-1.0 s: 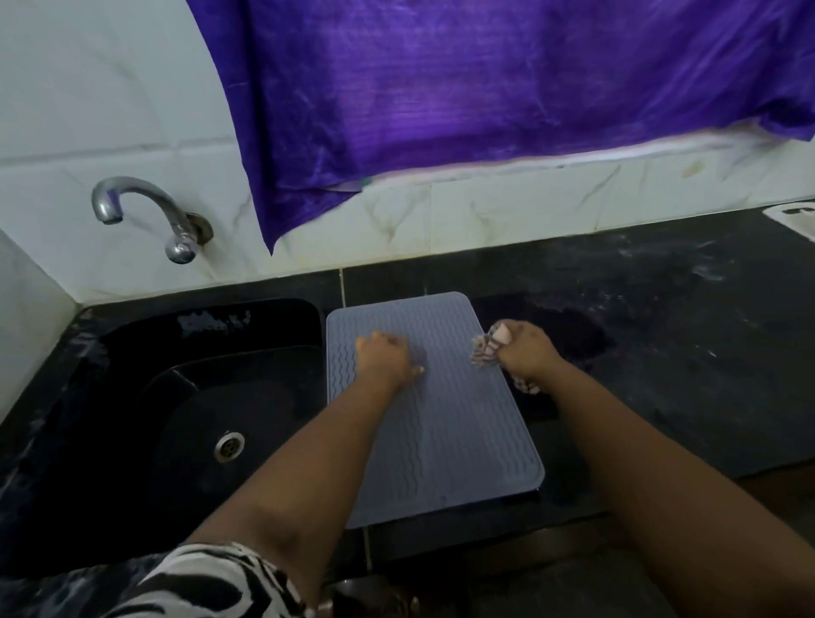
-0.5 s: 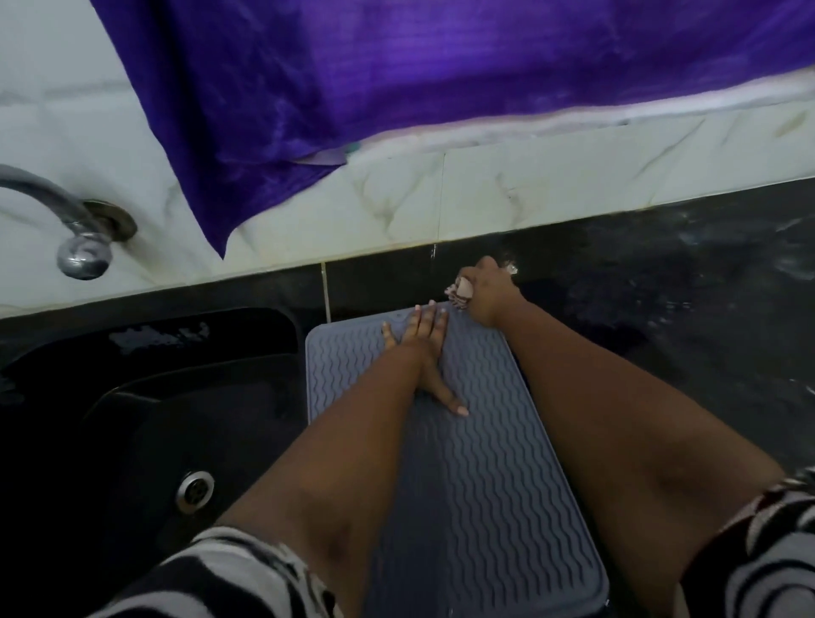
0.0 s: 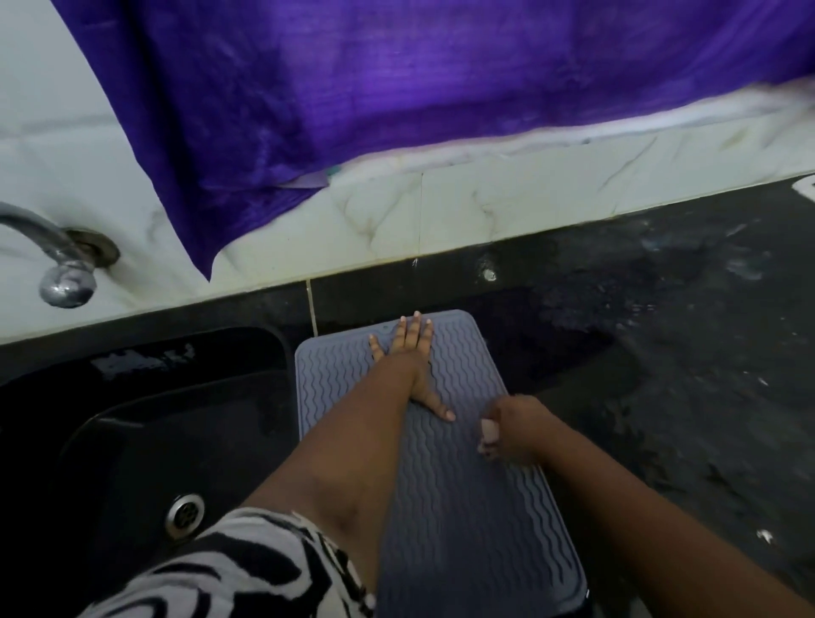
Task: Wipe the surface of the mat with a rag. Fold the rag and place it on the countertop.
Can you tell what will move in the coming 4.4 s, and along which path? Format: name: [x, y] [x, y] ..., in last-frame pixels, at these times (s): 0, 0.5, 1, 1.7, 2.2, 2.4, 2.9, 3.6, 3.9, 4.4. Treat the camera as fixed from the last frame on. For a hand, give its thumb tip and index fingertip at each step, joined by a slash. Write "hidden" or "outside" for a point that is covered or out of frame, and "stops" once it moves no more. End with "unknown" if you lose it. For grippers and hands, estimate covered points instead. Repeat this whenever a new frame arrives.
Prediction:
pink checkered rag: [494, 436] [468, 388] [505, 405] [574, 596] [525, 577] [543, 616] outside outside outside outside
left hand: [449, 420]/[425, 318] [451, 418]/[425, 319] [456, 404]/[452, 357] [475, 441]/[460, 405] [491, 548]/[464, 474] [495, 550]/[464, 477] [493, 541]/[464, 478] [519, 525]/[481, 482] outside/[659, 536] [604, 544]/[565, 505]
right hand: [479, 450]/[484, 426] [454, 390]/[460, 376] [485, 414]/[496, 396] [543, 611]/[550, 596] [518, 567]/[512, 537] [547, 610]/[527, 582] outside [609, 592]/[626, 563] [645, 596]/[668, 573] [629, 547]/[630, 528]

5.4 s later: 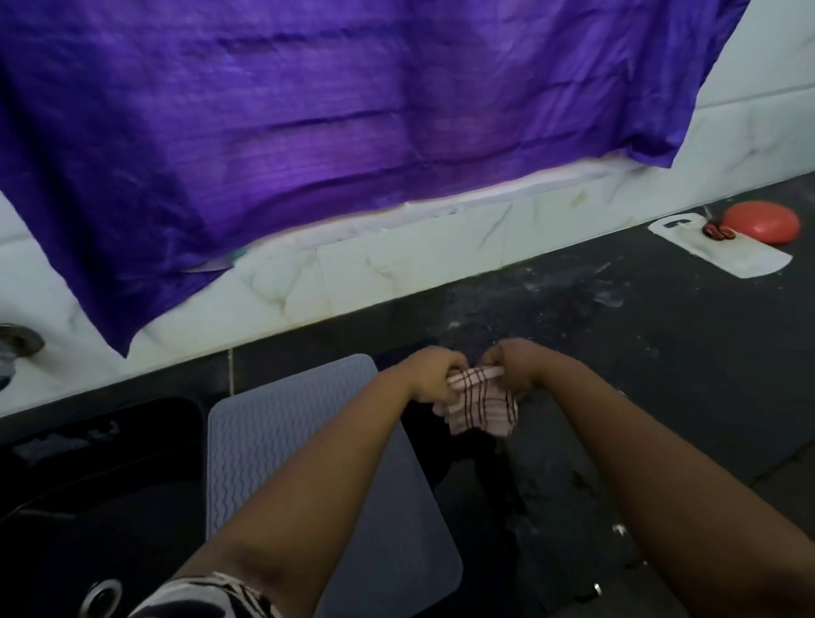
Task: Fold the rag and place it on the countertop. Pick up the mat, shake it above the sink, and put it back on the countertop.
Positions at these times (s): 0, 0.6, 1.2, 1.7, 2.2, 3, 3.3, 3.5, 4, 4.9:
gray ribbed silicone mat: [321, 491] [321, 491] [321, 491] [316, 492] [303, 460] [293, 395] [328, 461] [324, 471] [325, 476] [322, 479]
left hand: [454, 398]/[465, 381] [480, 409]/[463, 371] [373, 544]/[353, 496] outside/[288, 592] [216, 533]/[225, 515] [235, 455]/[233, 449] [273, 589]/[281, 538] outside/[270, 553] outside/[281, 559] [283, 617]/[297, 552]
right hand: [498, 382]/[480, 377] [482, 393]/[482, 358] [358, 532]/[364, 491] outside/[344, 564] [384, 479]/[380, 458] [373, 404]/[363, 394] [412, 541]/[399, 505] [429, 546]/[401, 502] [430, 550]/[411, 503] [445, 546]/[424, 496]

